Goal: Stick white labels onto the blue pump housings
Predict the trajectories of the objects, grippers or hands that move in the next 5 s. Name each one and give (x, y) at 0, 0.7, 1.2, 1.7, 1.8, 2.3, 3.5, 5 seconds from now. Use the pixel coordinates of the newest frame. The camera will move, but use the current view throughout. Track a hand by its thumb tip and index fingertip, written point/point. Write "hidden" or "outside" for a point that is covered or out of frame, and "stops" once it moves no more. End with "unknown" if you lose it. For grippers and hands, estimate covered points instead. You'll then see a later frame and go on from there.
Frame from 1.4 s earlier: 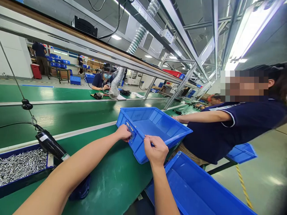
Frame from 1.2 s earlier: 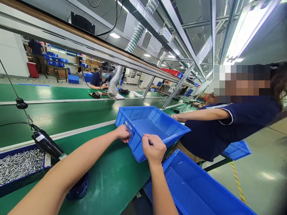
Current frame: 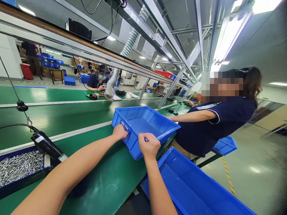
small printed paper slip: (125, 127) (83, 142) outside outside outside outside outside hidden
left hand: (127, 134)/(124, 136) (81, 140)/(79, 143) outside outside outside outside unknown
right hand: (142, 133)/(140, 140) (140, 131)/(139, 138) outside outside outside outside outside unknown

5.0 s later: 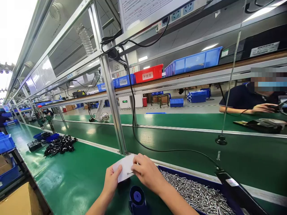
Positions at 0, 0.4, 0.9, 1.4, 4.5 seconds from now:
small printed paper slip: (130, 168) (126, 167) (123, 169) (125, 170) hidden
white paper sheet: (124, 168) (123, 165) (124, 166) (123, 167) (161, 142)
right hand: (133, 167)/(134, 170) (134, 168)/(127, 173) (127, 170)/(130, 173) (128, 168)/(131, 172) (166, 149)/(171, 148)

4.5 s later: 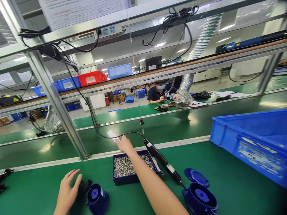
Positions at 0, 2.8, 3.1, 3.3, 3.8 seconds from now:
white paper sheet: (112, 136) (140, 134) stops
blue pump housing: (97, 199) outside outside outside outside
blue pump housing: (200, 200) hidden outside outside outside
left hand: (81, 176)/(80, 172) outside/(108, 214) outside outside outside/(146, 203)

